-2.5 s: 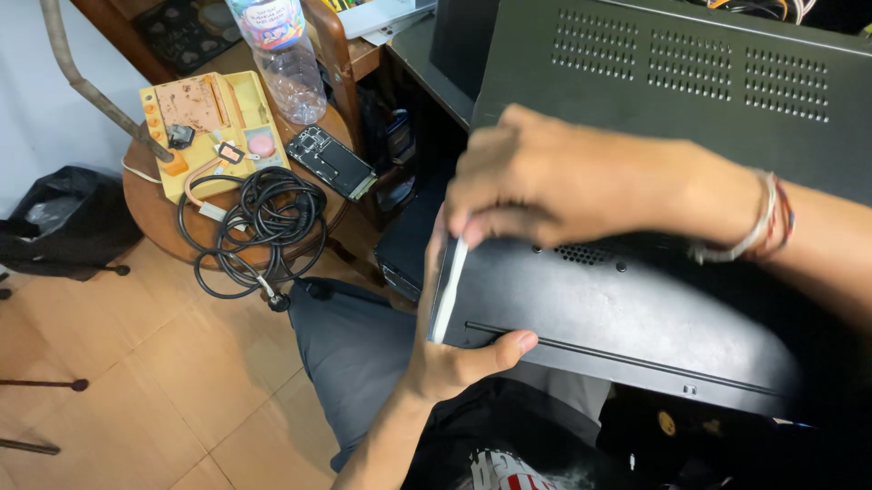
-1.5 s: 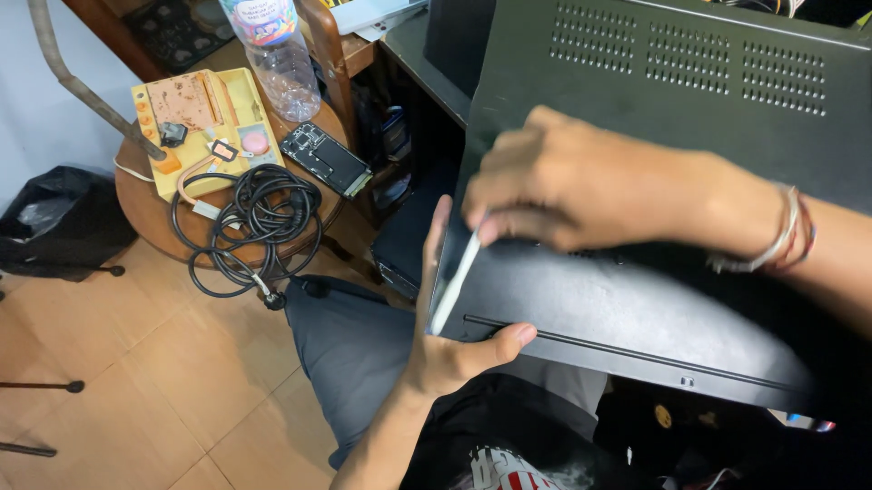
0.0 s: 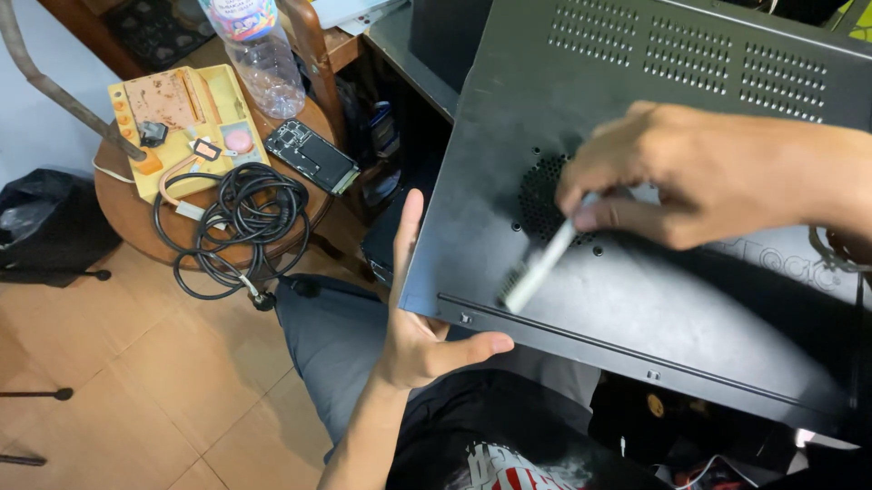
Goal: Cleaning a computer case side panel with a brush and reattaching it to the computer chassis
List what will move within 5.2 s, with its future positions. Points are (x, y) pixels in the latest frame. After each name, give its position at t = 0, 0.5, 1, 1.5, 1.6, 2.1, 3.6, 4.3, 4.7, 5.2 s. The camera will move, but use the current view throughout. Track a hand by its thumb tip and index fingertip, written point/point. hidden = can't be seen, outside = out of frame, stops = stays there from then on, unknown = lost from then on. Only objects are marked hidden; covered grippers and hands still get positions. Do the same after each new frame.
black computer side panel: (651, 197) (649, 199) (632, 180) (582, 140) (588, 134) (612, 154) stops
white toothbrush: (559, 245) (517, 208) (585, 148) (564, 162) (562, 161) (577, 158) (453, 212) (458, 159) (497, 128) (450, 105)
left hand: (503, 339)/(411, 194) (499, 337)/(417, 203) (478, 326)/(389, 207) (460, 309)/(353, 222) (484, 321)/(369, 235) (451, 289)/(445, 239) (436, 254)/(430, 220) (452, 270)/(437, 214) (449, 265)/(439, 229) (449, 271)/(439, 236)
right hand: (583, 227)/(574, 225) (553, 197)/(543, 189) (634, 132)/(641, 129) (607, 153)/(615, 144) (604, 150)/(614, 143) (613, 144)/(615, 149) (529, 262)/(474, 205) (495, 172)/(464, 156) (525, 145)/(492, 123) (471, 101)/(452, 104)

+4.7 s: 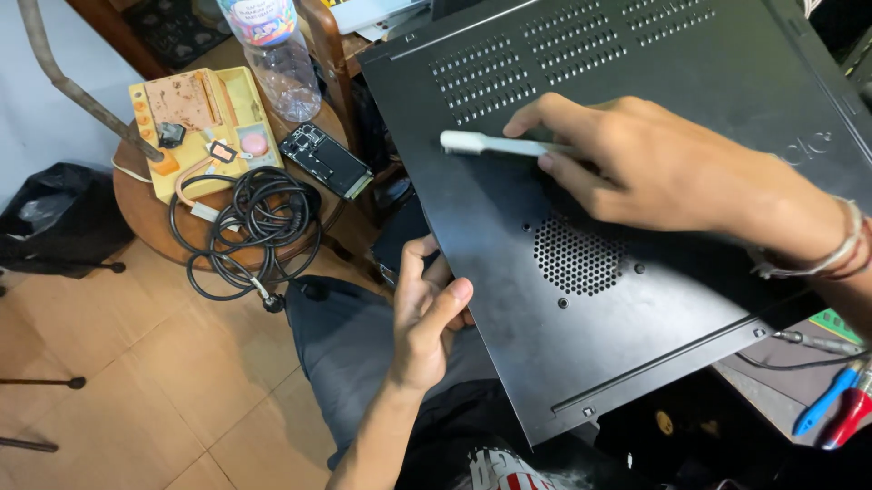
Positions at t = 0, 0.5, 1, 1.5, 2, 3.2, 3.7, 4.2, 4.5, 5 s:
black computer side panel: (634, 177) (630, 176) (624, 175) (626, 171) (627, 161) (612, 155) stops
white toothbrush: (518, 147) (471, 122) (447, 148) (559, 177) (577, 310) (511, 295) (493, 266) (493, 259) (524, 177) (533, 179)
left hand: (463, 283)/(454, 244) (463, 289)/(454, 251) (459, 282)/(451, 240) (449, 273)/(451, 224) (443, 260)/(437, 205) (420, 264)/(451, 216) (417, 266)/(470, 225) (419, 269)/(494, 250) (433, 270)/(498, 240) (447, 267)/(510, 245)
right hand: (546, 165)/(512, 141) (492, 119)/(473, 121) (472, 169)/(464, 162) (599, 206)/(566, 182) (631, 306)/(578, 313) (587, 293)/(510, 286) (526, 255)/(503, 248) (519, 240)/(501, 227) (550, 165)/(540, 160) (562, 171)/(553, 165)

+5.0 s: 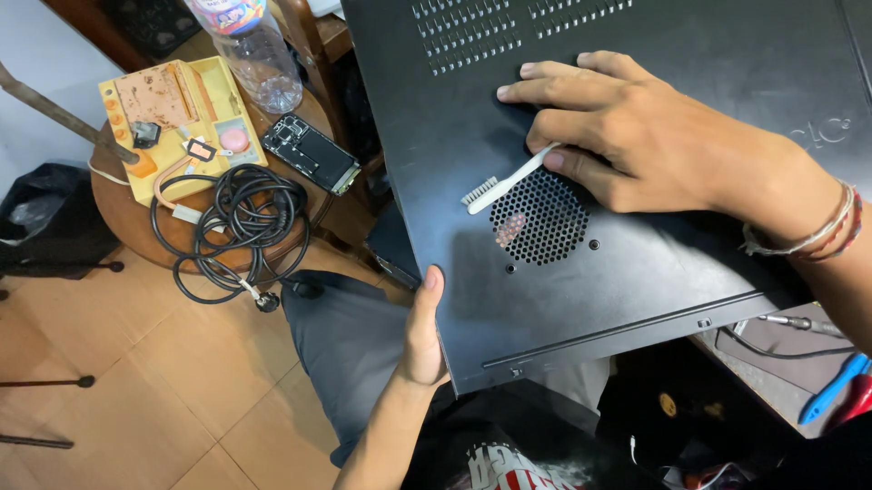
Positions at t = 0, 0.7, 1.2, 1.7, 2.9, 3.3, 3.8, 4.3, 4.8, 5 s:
left hand: (434, 269)/(502, 241) (436, 277)/(490, 255) (437, 277)/(488, 254) (438, 274)/(494, 250) (440, 274)/(501, 245) (438, 277)/(487, 253) (441, 274)/(503, 247) (434, 275)/(500, 251) (436, 278)/(490, 253) (436, 277)/(490, 251)

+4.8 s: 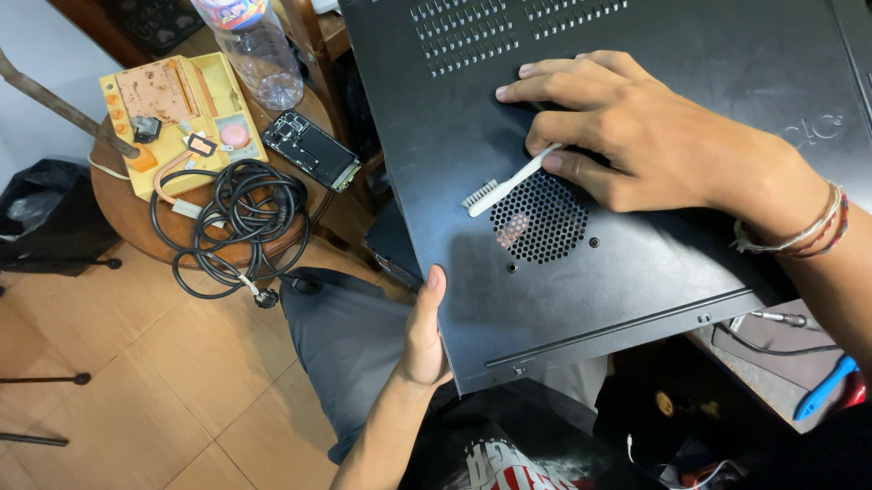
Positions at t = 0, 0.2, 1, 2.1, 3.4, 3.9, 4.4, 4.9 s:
black computer side panel: (604, 147) (604, 147) (603, 147) (612, 153) (611, 147) (614, 147) (598, 144) (570, 138)
white toothbrush: (523, 173) (523, 173) (524, 174) (564, 197) (570, 137) (542, 236) (616, 192) (571, 282)
left hand: (435, 273)/(489, 249) (436, 272)/(490, 248) (435, 266)/(508, 241) (422, 269)/(504, 252) (423, 267)/(503, 250) (419, 267)/(489, 239) (403, 265)/(459, 237) (370, 260)/(427, 223)
right hand: (553, 163)/(542, 162) (552, 164)/(541, 162) (550, 166)/(543, 163) (593, 184)/(593, 200) (588, 165)/(614, 155) (568, 227)/(577, 233) (647, 204)/(681, 211) (610, 274)/(606, 265)

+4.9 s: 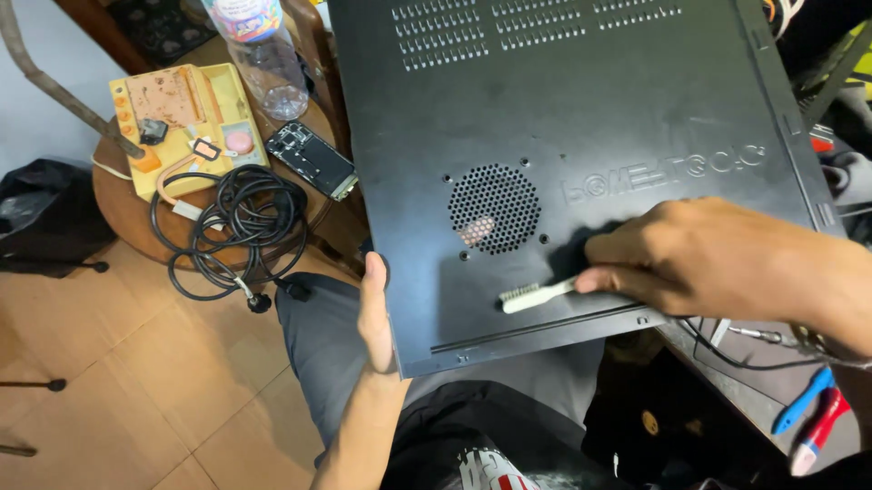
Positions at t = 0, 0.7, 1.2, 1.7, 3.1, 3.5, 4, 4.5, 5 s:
black computer side panel: (565, 152) (575, 155) (573, 163) (578, 165) (537, 178) (556, 179) (611, 138) (665, 130) (673, 132)
white toothbrush: (564, 287) (495, 261) (490, 304) (425, 202) (630, 200) (668, 189) outside outside outside
left hand: (374, 259)/(429, 228) (399, 291)/(487, 263) (378, 289)/(459, 252) (388, 300)/(460, 249) (406, 283)/(404, 249) (435, 303)/(417, 252) (568, 387)/(525, 272) (629, 380)/(573, 276) (636, 362)/(593, 268)
right hand: (600, 279)/(597, 272) (529, 251)/(538, 247) (497, 287)/(535, 285) (462, 196)/(495, 204) (627, 225)/(690, 219) (671, 215)/(686, 210) outside/(871, 271) (830, 337)/(824, 321) (796, 291)/(785, 279)

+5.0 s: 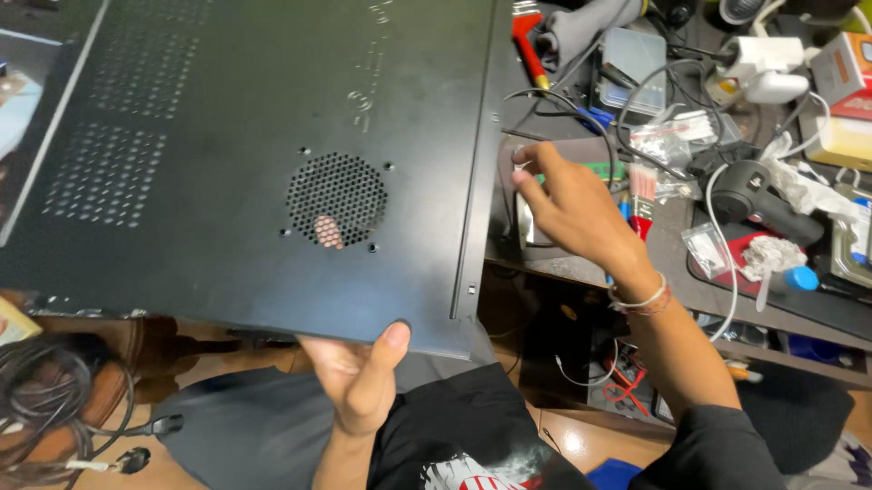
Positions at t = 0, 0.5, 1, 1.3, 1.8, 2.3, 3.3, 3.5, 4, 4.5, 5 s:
black computer side panel: (279, 116) (188, 140) (183, 160) (96, 156) outside outside outside outside outside outside outside
white toothbrush: (526, 211) (473, 247) stops
left hand: (396, 331)/(314, 271) (299, 385)/(228, 322) (213, 420)/(157, 346) (211, 421)/(139, 356) (247, 357)/(141, 321) (282, 335)/(191, 300) (337, 281)/(293, 216) (335, 251)/(288, 177) (320, 218)/(252, 125) (247, 121)/outside (391, 55)/outside
right hand: (520, 174)/(518, 165) (481, 138)/(480, 130) (426, 166)/(414, 132) (401, 155)/(408, 108) (305, 336)/(270, 187) (308, 399)/(260, 241) (316, 258)/(274, 182) (306, 216)/(268, 149) (364, 184)/(281, 117) (374, 68)/outside outside

